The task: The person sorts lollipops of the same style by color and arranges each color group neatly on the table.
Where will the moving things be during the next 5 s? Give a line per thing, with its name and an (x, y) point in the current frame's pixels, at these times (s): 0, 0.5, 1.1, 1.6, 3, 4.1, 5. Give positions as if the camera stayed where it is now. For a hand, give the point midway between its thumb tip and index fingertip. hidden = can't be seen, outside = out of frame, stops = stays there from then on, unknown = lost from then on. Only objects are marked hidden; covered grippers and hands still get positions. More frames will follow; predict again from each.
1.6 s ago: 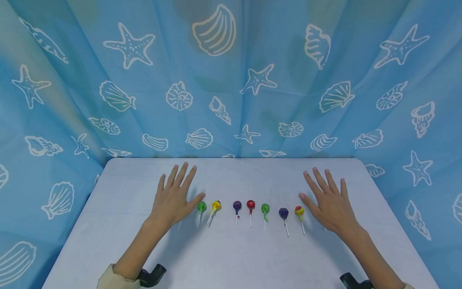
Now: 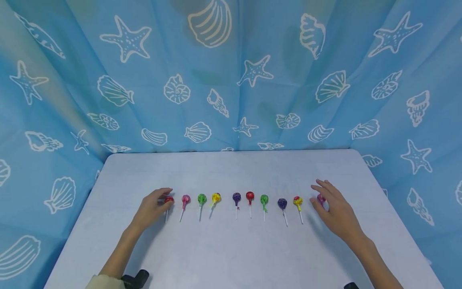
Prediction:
red lollipop: (170, 201) (170, 201) (170, 201) (170, 201) (169, 198) (181, 170) (182, 168)
left hand: (178, 194) (178, 198) (177, 197) (177, 197) (178, 191) (187, 165) (188, 164)
right hand: (311, 192) (307, 195) (277, 196) (260, 191) (250, 193) stops

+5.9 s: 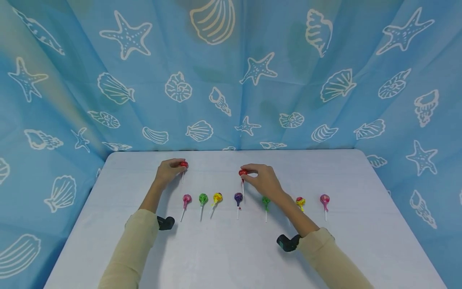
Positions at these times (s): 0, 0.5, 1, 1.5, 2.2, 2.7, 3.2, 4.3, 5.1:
red lollipop: (243, 175) (227, 165) (210, 164) (206, 167) stops
left hand: (190, 163) (191, 163) (190, 163) (190, 163) (190, 163) (190, 163) (190, 162) (183, 173) (193, 190)
right hand: (244, 172) (229, 163) (214, 159) (210, 162) (207, 163) (208, 163) (209, 163) (215, 169) (229, 166)

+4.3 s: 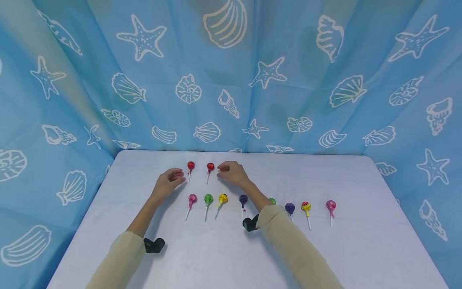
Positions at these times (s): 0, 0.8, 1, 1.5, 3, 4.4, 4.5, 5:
pink lollipop: (192, 201) (192, 201) (192, 201) (192, 201) (191, 200) (202, 181) (206, 178) (224, 172)
left hand: (190, 173) (199, 190) (200, 192) (200, 193) (200, 195) (210, 177) (213, 174) (229, 168)
right hand: (222, 170) (235, 168) (242, 168) (278, 173) (330, 199) stops

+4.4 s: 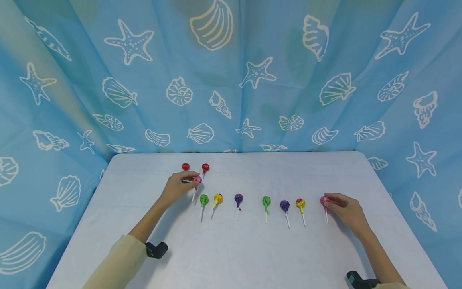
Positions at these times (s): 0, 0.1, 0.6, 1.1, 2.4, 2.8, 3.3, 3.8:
pink lollipop: (197, 182) (201, 179) (218, 172) (224, 171) stops
pink lollipop: (325, 203) (325, 203) (325, 203) (324, 204) (324, 200) (306, 184) (271, 172) (249, 170)
left hand: (204, 178) (208, 175) (224, 168) (229, 167) stops
right hand: (325, 195) (325, 195) (325, 195) (324, 195) (324, 192) (307, 178) (274, 168) (251, 165)

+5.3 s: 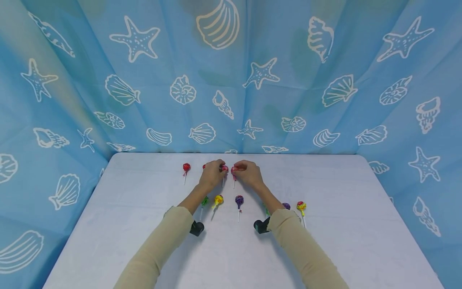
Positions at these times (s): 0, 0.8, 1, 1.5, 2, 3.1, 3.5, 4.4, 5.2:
green lollipop: (205, 201) (205, 201) (205, 201) (205, 201) (205, 201) (203, 201) (207, 190) (245, 177) (248, 177)
left hand: (230, 167) (223, 166) (218, 170) (212, 186) (209, 195) (211, 196) (213, 185) (249, 172) (252, 172)
right hand: (237, 168) (239, 168) (244, 171) (256, 180) (266, 192) (266, 201) stops

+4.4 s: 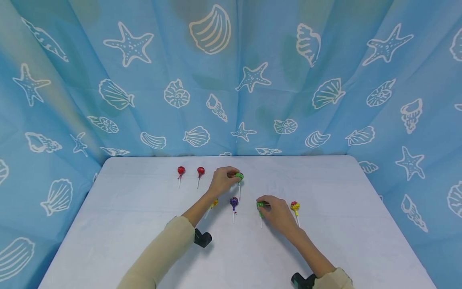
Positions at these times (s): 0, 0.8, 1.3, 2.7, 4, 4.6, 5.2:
green lollipop: (260, 207) (261, 205) (266, 188) (259, 178) stops
left hand: (243, 174) (246, 174) (247, 173) (247, 172) (226, 183) (217, 198) (218, 198)
right hand: (260, 203) (262, 200) (267, 183) (260, 174) (276, 183) (287, 192) (297, 202)

